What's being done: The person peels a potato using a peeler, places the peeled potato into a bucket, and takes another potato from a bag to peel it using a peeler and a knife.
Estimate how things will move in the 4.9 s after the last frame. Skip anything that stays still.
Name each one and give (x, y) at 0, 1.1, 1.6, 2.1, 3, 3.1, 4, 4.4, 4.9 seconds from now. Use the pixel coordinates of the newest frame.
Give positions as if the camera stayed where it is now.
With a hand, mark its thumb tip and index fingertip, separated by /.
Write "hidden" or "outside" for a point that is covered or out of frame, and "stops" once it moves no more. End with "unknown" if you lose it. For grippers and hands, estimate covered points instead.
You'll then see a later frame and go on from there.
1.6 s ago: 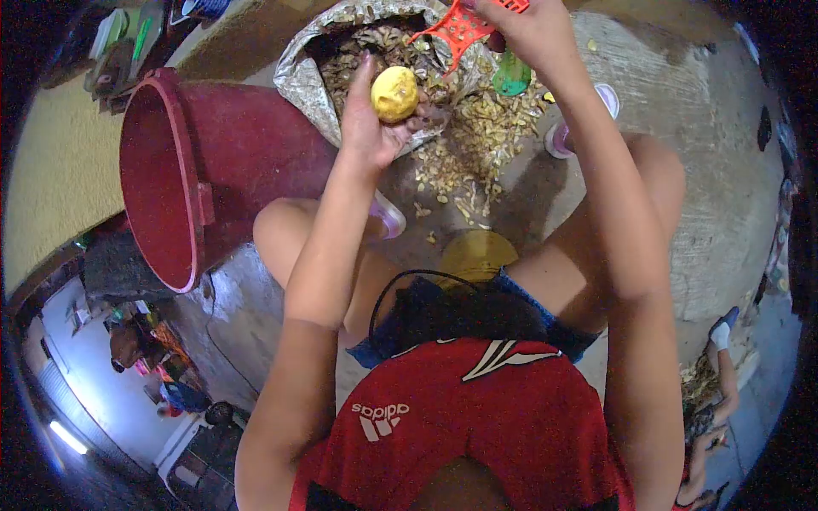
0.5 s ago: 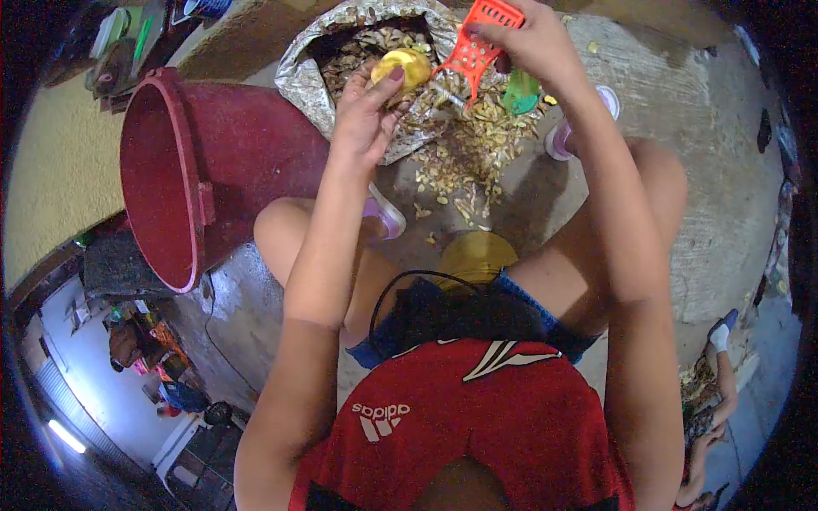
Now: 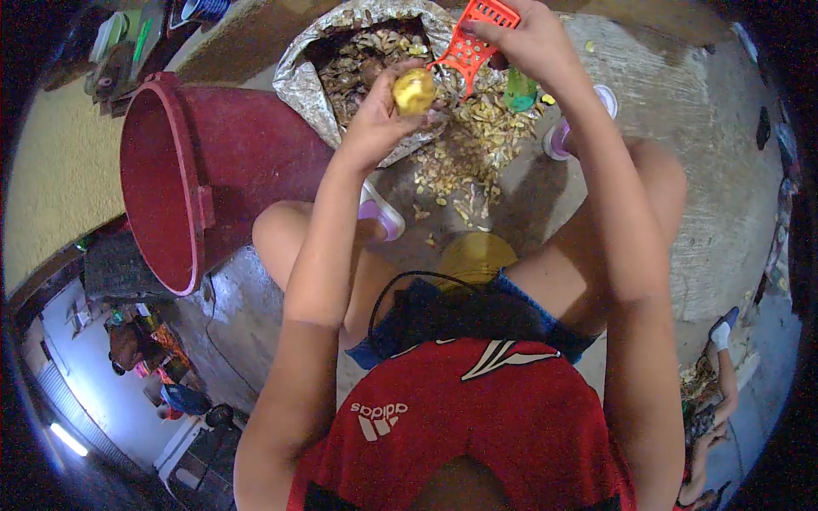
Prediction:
peeled yellow potato: (414, 92) (419, 111) (415, 105) (415, 112) (404, 116) (408, 121) (410, 114) (413, 100) (412, 105)
orange plastic peeler: (474, 43) (477, 30) (447, 64) (450, 70) (484, 33) (483, 35) (471, 36) (447, 59) (451, 62)
green-handled knife: (519, 87) (532, 73) (513, 98) (514, 104) (532, 78) (532, 80) (531, 76) (498, 96) (500, 101)
left hand: (437, 116)/(424, 68) (431, 144)/(427, 93) (447, 135)/(431, 95) (434, 147)/(430, 94) (432, 143)/(430, 94) (428, 145)/(435, 91) (428, 142)/(416, 90) (439, 120)/(419, 84) (429, 117)/(416, 85)
right hand: (473, 23)/(488, 22) (484, 1)/outside (450, 43)/(459, 34) (449, 50)/(456, 46) (490, 11)/(504, 5) (489, 17)/(505, 9) (488, 7)/(496, 7) (454, 29)/(459, 26) (460, 31)/(467, 25)

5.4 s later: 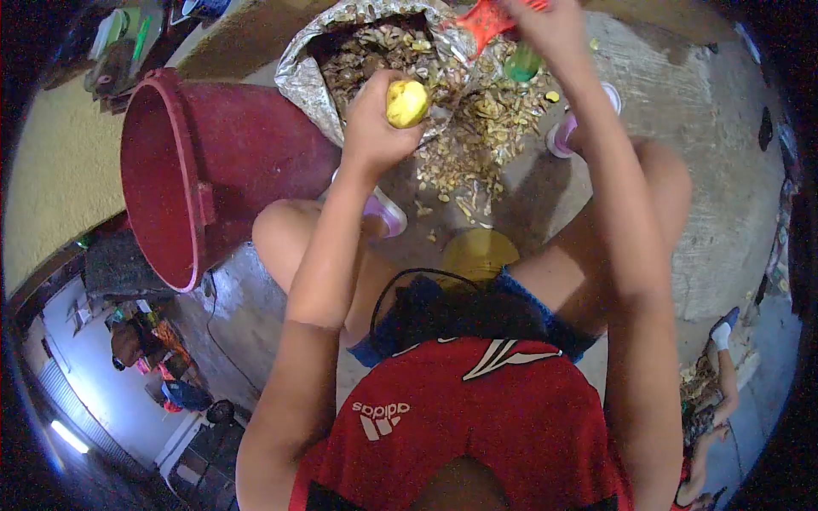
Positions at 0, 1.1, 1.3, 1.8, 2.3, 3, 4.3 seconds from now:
peeled yellow potato: (406, 103) (406, 101) (412, 109) (414, 107) (421, 107) (419, 105) (150, 209)
orange plastic peeler: (486, 20) (476, 12) (465, 33) (493, 17) (451, 76) (462, 43) (692, 61)
green-handled knife: (521, 61) (524, 55) (515, 74) (529, 58) (509, 105) (514, 84) (684, 107)
left hand: (423, 111)/(405, 84) (437, 134)/(428, 96) (439, 132)/(426, 92) (431, 125)/(418, 87) (445, 134)/(427, 87) (449, 132)/(430, 82) (170, 197)/(140, 193)
right hand: outside outside (477, 11)/(482, 9) outside (455, 43)/(460, 36) (474, 16)/(479, 9) (706, 76)/(691, 62)

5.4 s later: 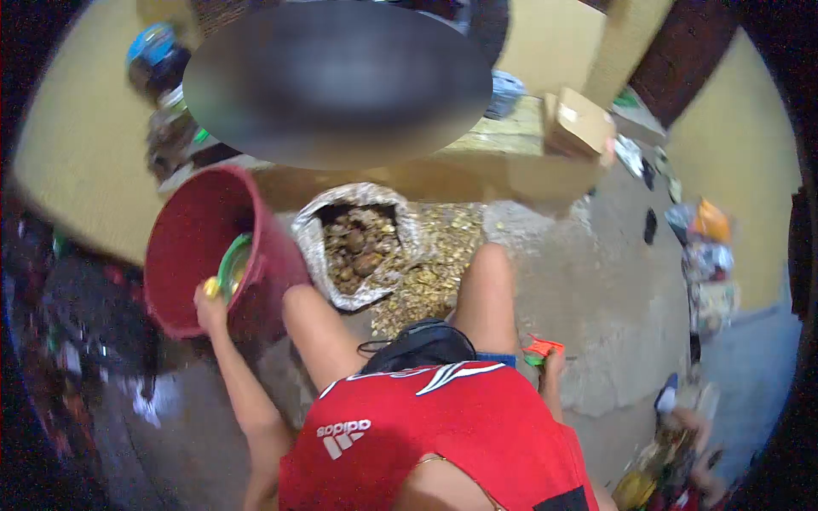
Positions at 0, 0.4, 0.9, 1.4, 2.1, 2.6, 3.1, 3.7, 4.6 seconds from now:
orange plastic peeler: (544, 347) (557, 379) (549, 366) (535, 359) (528, 363) (530, 362) (528, 370) stops
green-handled knife: (534, 362) (547, 389) (541, 378) (532, 375) (526, 381) stops
right hand: (554, 346)/(551, 344) (565, 377)/(564, 380) (556, 361)/(558, 364) (545, 355)/(544, 353) (534, 363)/(534, 361) (534, 358)/(532, 363) (532, 366)/(530, 368) (539, 370)/(537, 373) (531, 365)/(529, 369)

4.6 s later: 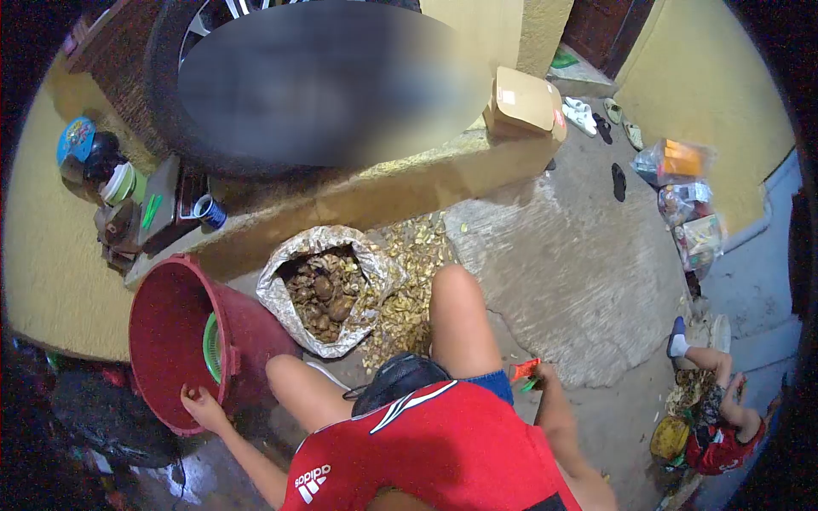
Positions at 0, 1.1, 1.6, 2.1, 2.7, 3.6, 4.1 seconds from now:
orange plastic peeler: (525, 370) (561, 208) (532, 168) (547, 155) (562, 142) (553, 141) (551, 141)
green-handled knife: (529, 385) (564, 225) (537, 174) (526, 145) (556, 144) (550, 148) (549, 149)
brown cardboard box: (525, 103) (525, 103) (525, 103) (526, 102) (539, 107) stops
right hand: (530, 364)/(528, 369) (570, 209)/(570, 202) (542, 158)/(540, 160) (536, 131)/(538, 135) (563, 132)/(561, 141) (552, 132)/(557, 138) (551, 132)/(554, 140)

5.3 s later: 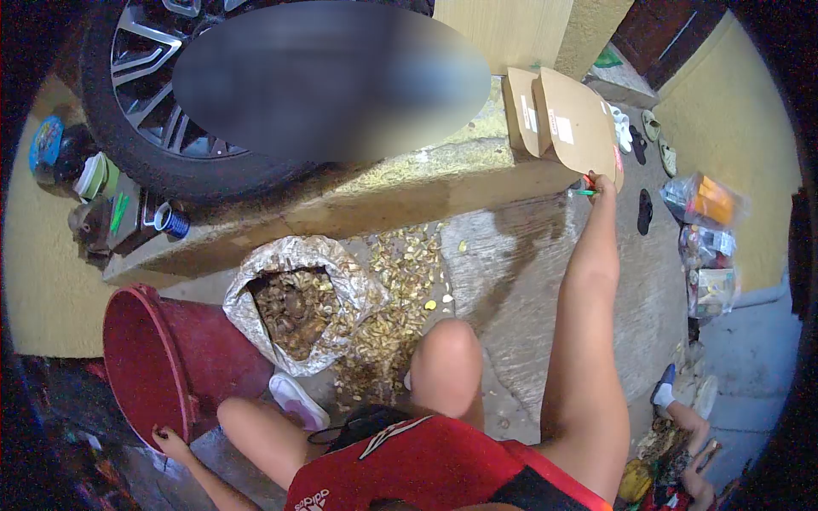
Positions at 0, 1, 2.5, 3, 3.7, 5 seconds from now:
orange plastic peeler: (589, 180) (514, 424) (500, 392) (506, 404) (511, 386) (382, 426)
green-handled knife: (584, 193) (504, 430) hidden hidden (504, 399) (420, 455)
right hand: (586, 172)/(591, 170) (521, 404)/(525, 404) (499, 392)/(498, 395) (506, 406)/(510, 409) (513, 381)/(515, 383) (393, 439)/(391, 430)

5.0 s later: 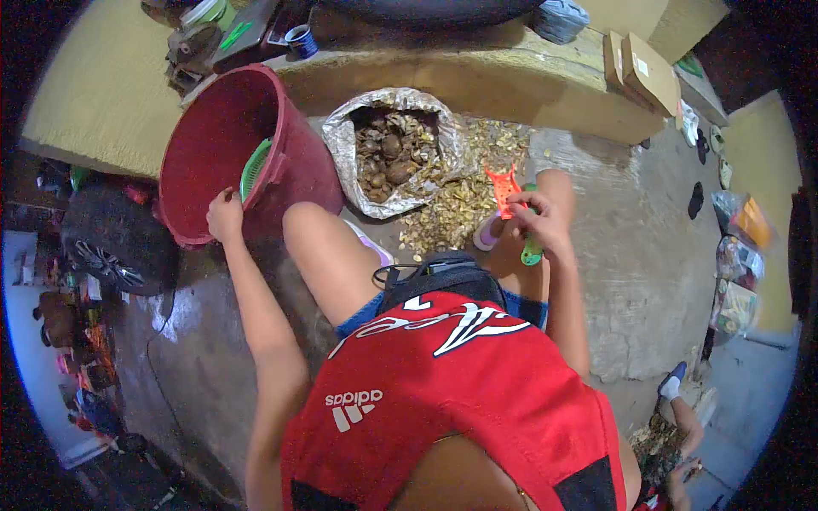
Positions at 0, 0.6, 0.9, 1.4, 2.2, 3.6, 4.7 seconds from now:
orange plastic peeler: (506, 192) (526, 173) (535, 145) (521, 143) (477, 155) (452, 121) (433, 86)
green-handled knife: (532, 236) (543, 201) (558, 186) (549, 182) (507, 158) (441, 98) (460, 65)
unpeeled brown potato: hidden hidden hidden hidden hidden (375, 143) (398, 101)
left hand: (235, 190)/(228, 189) (235, 191)/(230, 190) (234, 191)/(229, 193) (232, 191)/(226, 194) (256, 152)/(244, 146) (370, 142)/(377, 143) (384, 87)/(401, 87)
right hand: (513, 207)/(511, 202) (534, 183)/(536, 166) (554, 156)/(541, 135) (543, 154)/(529, 130) (488, 147)/(494, 154) (460, 109)/(460, 107) (442, 83)/(445, 72)

